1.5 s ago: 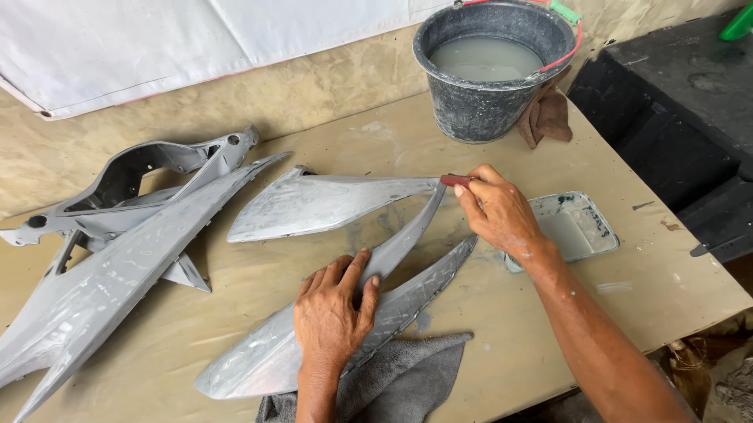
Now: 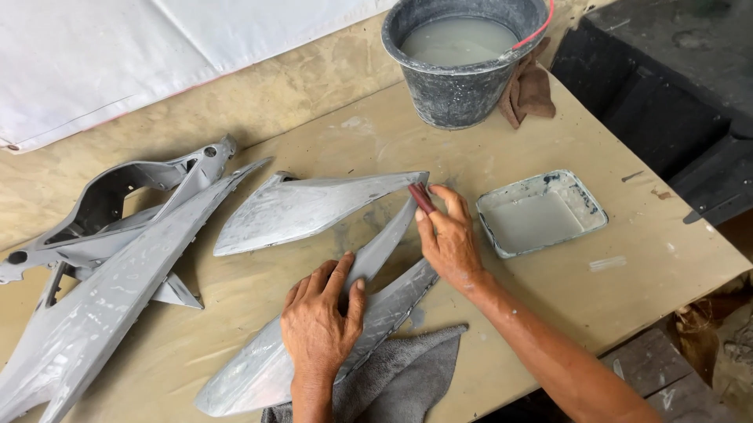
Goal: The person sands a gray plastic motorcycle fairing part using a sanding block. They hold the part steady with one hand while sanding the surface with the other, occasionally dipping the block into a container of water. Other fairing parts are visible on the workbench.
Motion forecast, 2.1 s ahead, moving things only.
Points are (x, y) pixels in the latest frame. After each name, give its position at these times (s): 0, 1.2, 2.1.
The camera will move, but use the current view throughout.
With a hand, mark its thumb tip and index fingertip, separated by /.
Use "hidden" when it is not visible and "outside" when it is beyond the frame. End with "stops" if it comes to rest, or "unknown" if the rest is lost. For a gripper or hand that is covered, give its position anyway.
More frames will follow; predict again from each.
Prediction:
dark red sanding block: (421, 199) (408, 224) (407, 231)
left hand: (359, 279)/(347, 256) (352, 274)/(345, 254) (340, 273)/(335, 254)
right hand: (419, 215)/(419, 204) (407, 242)/(407, 232) (406, 250)/(402, 241)

